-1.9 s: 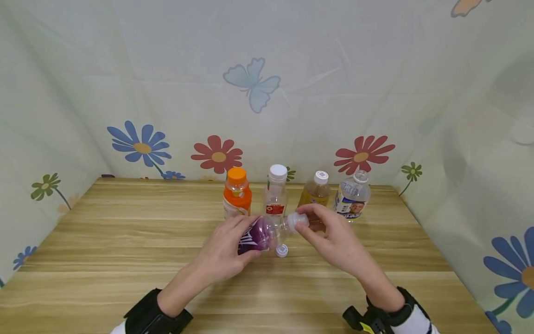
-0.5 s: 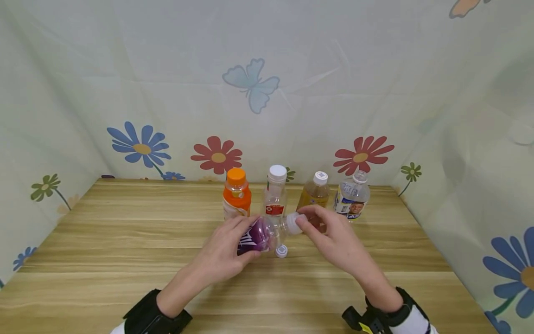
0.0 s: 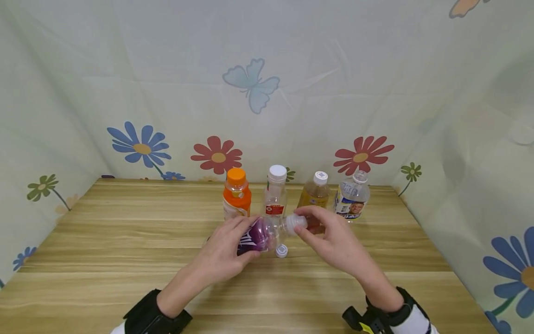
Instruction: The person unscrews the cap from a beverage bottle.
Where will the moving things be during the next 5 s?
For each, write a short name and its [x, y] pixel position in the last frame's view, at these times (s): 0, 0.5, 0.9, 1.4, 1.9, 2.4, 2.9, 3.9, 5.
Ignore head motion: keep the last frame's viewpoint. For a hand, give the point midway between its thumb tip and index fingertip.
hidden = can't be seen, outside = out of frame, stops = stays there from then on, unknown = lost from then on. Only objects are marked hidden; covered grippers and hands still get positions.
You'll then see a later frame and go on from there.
purple-labeled plastic bottle: [252, 236] [251, 233] [242, 225] [231, 222] [218, 217] [204, 209] [194, 206] [190, 199] [190, 199]
translucent wide bottle cap: [295, 223] [300, 220] [302, 218] [300, 223] [301, 232] [300, 244] [299, 248] stops
left hand: [264, 233] [261, 230] [253, 222] [239, 220] [227, 213] [211, 204] [200, 198] [192, 190] [190, 180]
right hand: [298, 220] [301, 218] [303, 216] [301, 221] [302, 229] [301, 240] [300, 244] [299, 232] [323, 195]

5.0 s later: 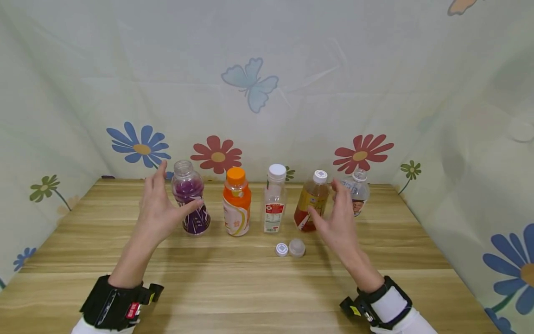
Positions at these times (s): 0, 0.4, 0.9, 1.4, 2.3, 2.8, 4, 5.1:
yellow and red labeled bottle: [311, 202] [311, 202] [309, 205] [309, 206] [311, 202] [310, 203] [287, 217] [271, 222]
white cap of the yellow bottle: [320, 175] [320, 175] [316, 178] [318, 181] [327, 179] [326, 179] [312, 190] [305, 199]
left hand: [190, 180] [191, 181] [191, 181] [190, 178] [197, 179] [210, 186] [254, 217] [266, 228]
right hand: [323, 194] [321, 194] [317, 197] [319, 196] [321, 194] [320, 195] [300, 209] [289, 215]

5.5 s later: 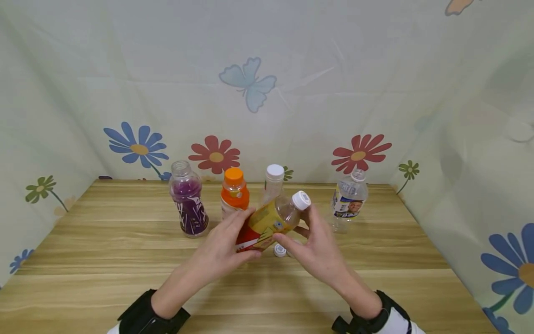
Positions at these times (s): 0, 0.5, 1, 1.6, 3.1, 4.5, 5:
yellow and red labeled bottle: [267, 224] [265, 227] [264, 228] [264, 232] [264, 235] [263, 236] [260, 234]
white cap of the yellow bottle: [301, 199] [298, 204] [299, 211] [301, 218] [301, 219] [297, 218] [295, 217]
right hand: [285, 217] [296, 205] [301, 203] [308, 216] [309, 220] [300, 218] [297, 214]

